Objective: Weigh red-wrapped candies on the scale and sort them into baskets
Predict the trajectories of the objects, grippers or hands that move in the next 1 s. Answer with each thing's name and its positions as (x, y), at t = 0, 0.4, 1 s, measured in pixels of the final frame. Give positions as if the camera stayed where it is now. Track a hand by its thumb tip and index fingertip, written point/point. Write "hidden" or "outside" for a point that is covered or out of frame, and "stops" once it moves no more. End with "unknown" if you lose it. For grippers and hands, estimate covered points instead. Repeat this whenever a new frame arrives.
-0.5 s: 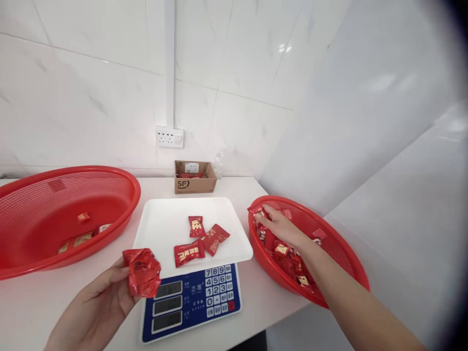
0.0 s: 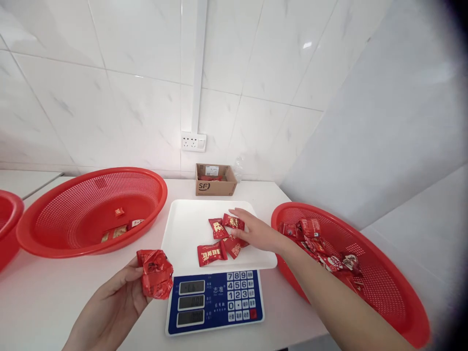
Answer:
crumpled red candy wrapper: (156, 273) (165, 274) (165, 276)
red candy with gold print: (233, 222) (216, 218) (211, 215)
small red wrapped candy: (218, 228) (202, 228) (200, 230)
red candy with gold lettering: (211, 254) (202, 248) (203, 247)
left hand: (148, 267)/(150, 247) (157, 269)/(157, 253) (157, 270)/(158, 253)
right hand: (230, 229)/(228, 210) (203, 251)/(198, 227) (220, 220)/(213, 212)

